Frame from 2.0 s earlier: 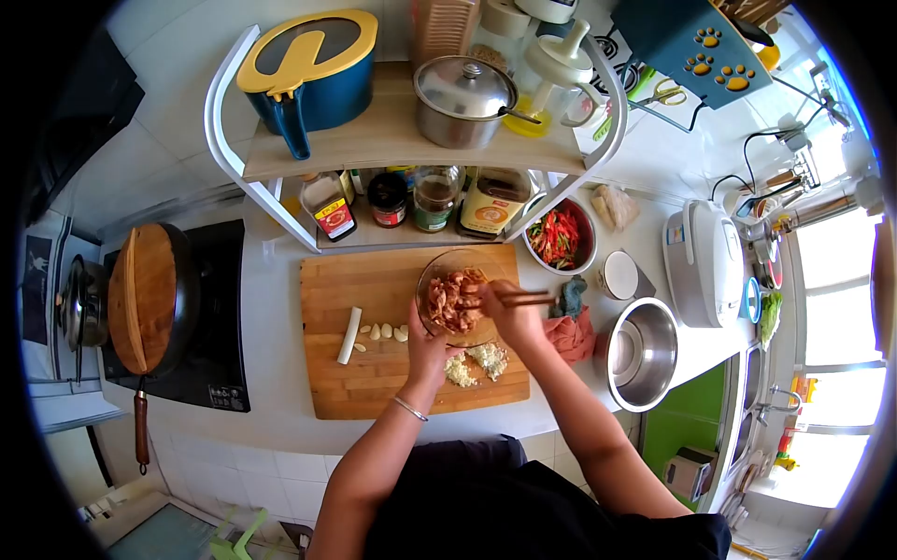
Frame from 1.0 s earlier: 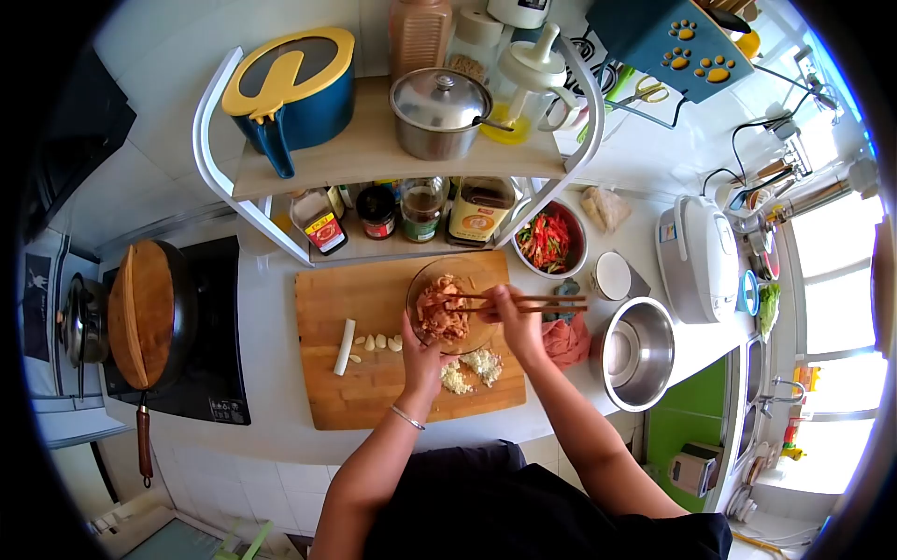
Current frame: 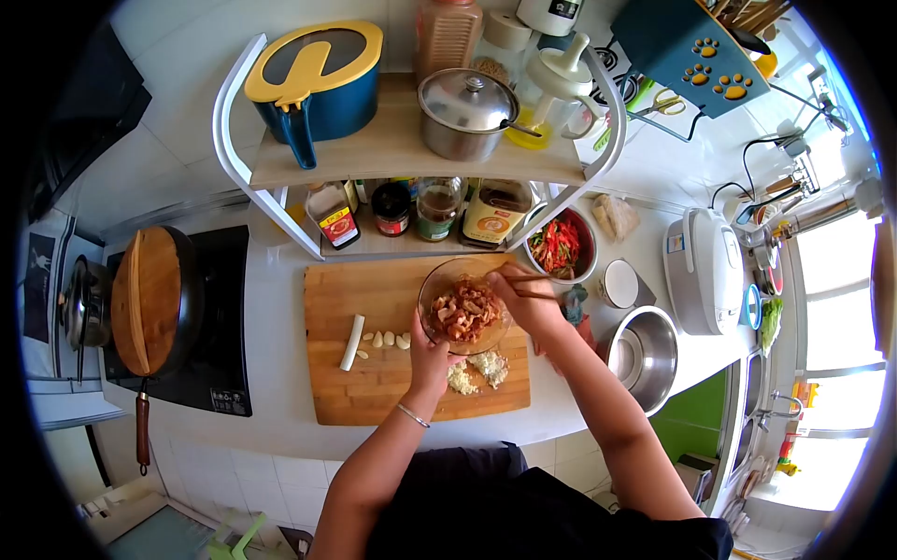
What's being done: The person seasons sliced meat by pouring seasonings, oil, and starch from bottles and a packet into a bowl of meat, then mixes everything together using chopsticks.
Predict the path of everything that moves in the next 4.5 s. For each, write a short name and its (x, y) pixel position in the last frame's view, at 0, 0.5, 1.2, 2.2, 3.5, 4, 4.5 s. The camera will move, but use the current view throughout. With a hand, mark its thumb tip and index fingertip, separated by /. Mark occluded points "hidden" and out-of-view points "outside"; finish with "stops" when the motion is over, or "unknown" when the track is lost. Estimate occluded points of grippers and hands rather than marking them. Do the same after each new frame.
pair of wooden chopsticks: (519, 286) (532, 310) (524, 255) (510, 314) (554, 325) (538, 312) (515, 299)
right hand: (487, 287)/(488, 292) (509, 296)/(501, 309) (498, 259)/(502, 265) (490, 294)/(480, 304) (531, 315)/(532, 319) (521, 298)/(514, 306) (479, 296)/(482, 299)

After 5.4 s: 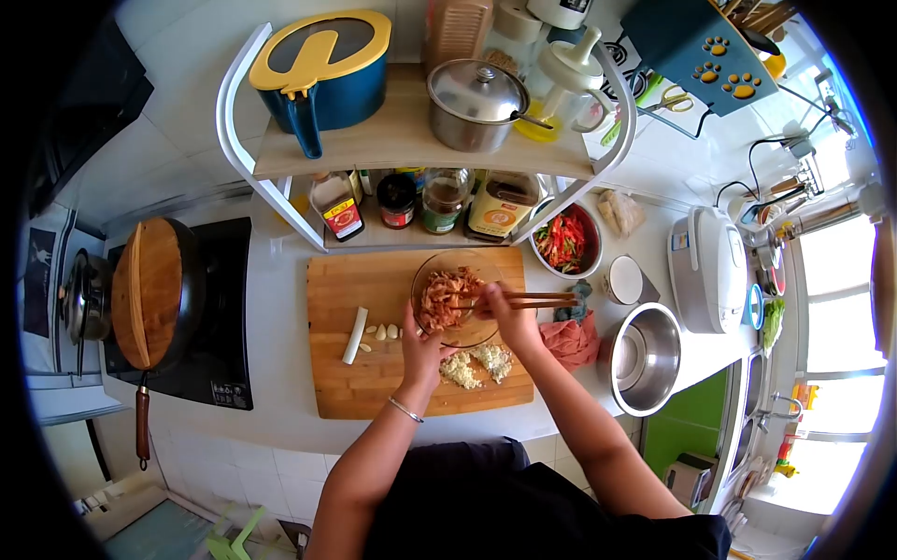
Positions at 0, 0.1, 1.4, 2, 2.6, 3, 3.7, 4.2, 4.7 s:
pair of wooden chopsticks: (513, 301) (507, 297) (501, 298) (531, 305) (524, 276) (551, 294) (505, 291) (509, 288) (518, 301)
right hand: (490, 287)/(484, 296) (483, 288)/(482, 296) (476, 285)/(481, 292) (514, 287)/(506, 295) (481, 275)/(484, 279) (514, 283)/(512, 295) (478, 290)/(482, 293) (489, 275)/(490, 279) (499, 284)/(489, 293)

